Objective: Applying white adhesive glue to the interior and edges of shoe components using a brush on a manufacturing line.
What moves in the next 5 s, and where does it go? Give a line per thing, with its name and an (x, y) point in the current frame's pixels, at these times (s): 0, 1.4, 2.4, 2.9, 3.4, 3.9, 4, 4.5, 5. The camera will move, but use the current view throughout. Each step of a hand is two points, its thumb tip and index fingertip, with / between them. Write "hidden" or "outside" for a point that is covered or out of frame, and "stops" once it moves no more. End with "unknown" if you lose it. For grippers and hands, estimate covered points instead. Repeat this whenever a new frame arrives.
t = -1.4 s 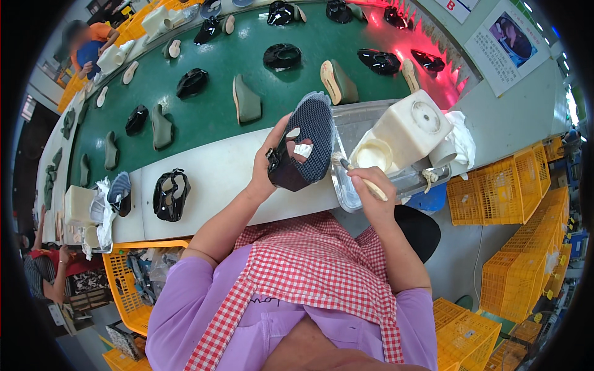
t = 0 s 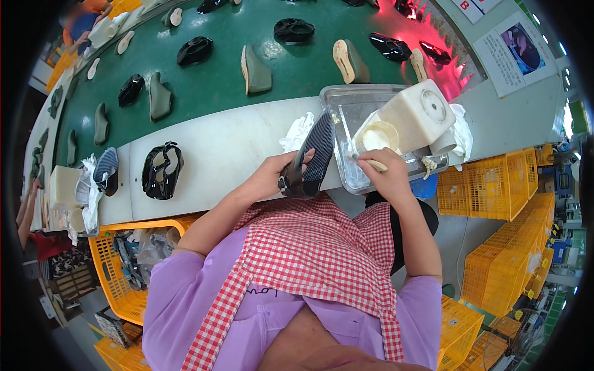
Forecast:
glossy black shoe upper: (308, 160) (309, 156) (323, 173) (321, 170) (322, 170) (314, 160) (309, 153) (285, 148) (276, 145)
wooden-handled glue brush: (369, 162) (367, 167) (370, 177) (355, 188) (357, 182) (371, 169) (377, 164) (369, 175) (374, 178)
left hand: (305, 167)/(311, 152) (307, 160)/(312, 161) (315, 170)/(328, 148) (313, 166)/(324, 143) (315, 168)/(324, 143) (307, 160)/(314, 138) (303, 156)/(308, 133) (284, 145)/(285, 125) (264, 142)/(271, 131)
right hand: (361, 164)/(363, 160) (362, 167)/(363, 161) (353, 172)/(352, 173) (340, 184)/(340, 186) (341, 180)/(340, 182) (363, 164)/(361, 165) (370, 160)/(369, 160) (363, 176)/(363, 171) (368, 176)/(367, 176)

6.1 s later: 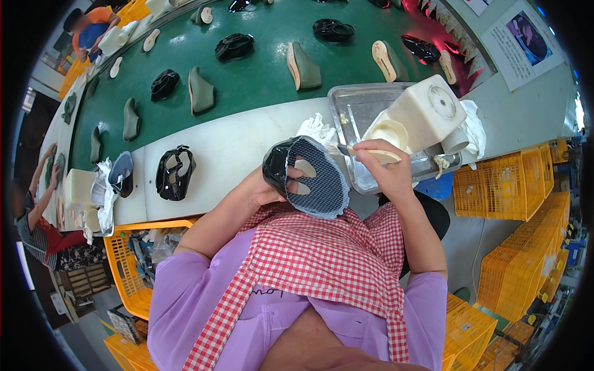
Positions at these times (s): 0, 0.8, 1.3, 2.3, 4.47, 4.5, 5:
glossy black shoe upper: (304, 176) (290, 161) (292, 170) (136, 96) (127, 104) stops
glossy black shoe upper: (175, 173) (175, 173) (175, 173) (175, 173) (184, 175) (183, 173) (289, 158)
wooden-handled glue brush: (366, 153) (365, 133) (328, 122) (335, 107) (391, 131) (396, 133) (400, 150)
left hand: (303, 174)/(303, 163) (286, 147)/(295, 152) (289, 166)/(302, 138) (129, 108)/(132, 107) (175, 156)/(174, 152) (173, 156)/(173, 154) (261, 122)/(287, 137)
right hand: (361, 154)/(356, 148) (360, 141)/(355, 129) (323, 143)/(321, 132) (328, 121)/(326, 113) (390, 131)/(387, 129) (394, 132)/(391, 130) (396, 150)/(398, 146)

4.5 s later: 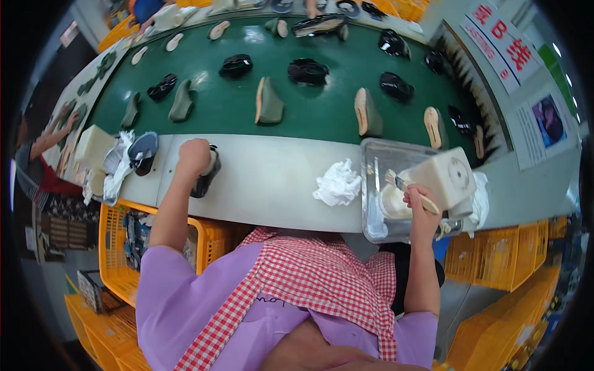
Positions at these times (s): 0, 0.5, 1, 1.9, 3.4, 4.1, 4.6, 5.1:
glossy black shoe upper: (206, 172) (318, 192) (344, 221) (354, 202) (385, 175) (378, 172) (386, 200) (397, 205)
wooden-handled glue brush: (413, 192) (412, 207) (413, 213) (412, 209) (408, 216) (408, 212) (410, 211) (419, 214)
left hand: (201, 153)/(202, 150) (301, 152)/(318, 171) (344, 204)/(346, 209) (358, 184)/(358, 185) (377, 178)/(380, 177) (366, 175)/(369, 169) (367, 197)/(391, 180) (376, 196)/(401, 189)
right hand: (412, 191)/(409, 189) (408, 207)/(410, 204) (408, 212)/(408, 209) (409, 208)/(409, 204) (403, 205)/(407, 201) (404, 211)/(405, 205) (403, 206)/(401, 204) (406, 206)/(403, 206)

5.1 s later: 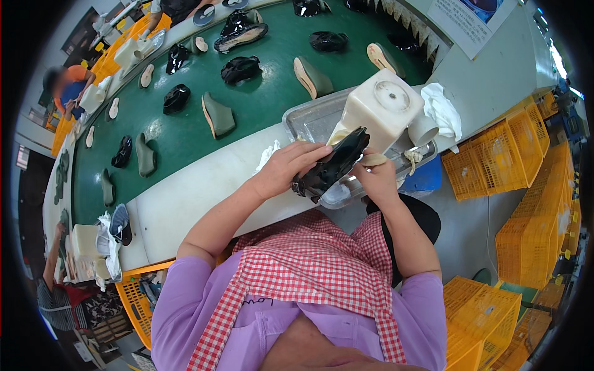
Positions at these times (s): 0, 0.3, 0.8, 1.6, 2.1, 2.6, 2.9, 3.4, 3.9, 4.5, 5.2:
glossy black shoe upper: (331, 165) (330, 156) (326, 148) (284, 153) (303, 187) (296, 187) (285, 184) (290, 191) (290, 181) (231, 162) (107, 154)
wooden-handled glue brush: (369, 160) (359, 172) (362, 168) (376, 148) (340, 156) (341, 157) (341, 159) (325, 148) (321, 143) (319, 144) (280, 168)
left hand: (312, 165)/(329, 146) (311, 157)/(328, 137) (309, 152)/(324, 132) (277, 151)/(284, 141) (296, 182)/(305, 175) (293, 177)/(301, 169) (281, 173)/(291, 169) (286, 179)/(299, 165) (252, 166)/(267, 171) (183, 169)/(186, 172) (101, 165)/(104, 164)
right hand: (349, 159)/(347, 160) (342, 174)/(341, 172) (345, 171)/(342, 170) (373, 147)/(370, 140) (336, 161)/(332, 152) (335, 160)/(330, 154) (335, 163)/(331, 157) (313, 167)/(316, 149) (314, 161)/(314, 152) (304, 150)/(304, 145) (276, 181)/(272, 178)

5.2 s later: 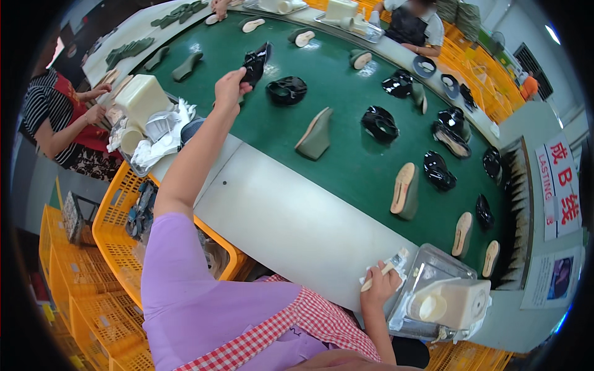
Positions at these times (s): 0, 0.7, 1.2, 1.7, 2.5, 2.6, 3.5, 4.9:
glossy black shoe upper: (255, 65) (240, 68) stops
wooden-handled glue brush: (384, 270) (382, 273) (381, 271) (414, 290) (425, 318) (424, 315) (437, 315) (436, 310)
left hand: (243, 68)/(245, 72) (206, 65)/(201, 57) (292, 125)/(299, 119) (380, 286)/(385, 284) (412, 325)/(409, 324) (409, 321)/(407, 319) (362, 329)/(357, 327) (451, 193)/(456, 170)
right hand: (370, 272)/(373, 270) (369, 277)/(372, 271) (366, 274)/(371, 270) (397, 292)/(404, 292) (407, 331)/(421, 325) (408, 328)/(421, 322) (428, 314)/(437, 306) (438, 305)/(440, 307)

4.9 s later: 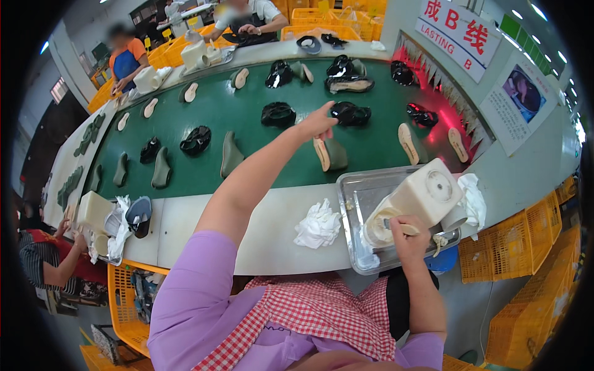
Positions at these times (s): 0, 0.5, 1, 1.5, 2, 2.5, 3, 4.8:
left hand: (336, 121)/(331, 102) (337, 159)/(344, 150) (327, 137)/(322, 118) (332, 125)/(329, 98) (330, 122)/(340, 100) (333, 154)/(337, 143) (339, 300)/(346, 299) (358, 297)/(361, 293)
right hand: (394, 221)/(399, 221) (399, 220)/(404, 222) (399, 217)/(402, 219) (395, 215)/(398, 217) (388, 215)/(393, 219) (391, 213)/(395, 216) (388, 215)/(395, 219) (345, 260)/(347, 258)

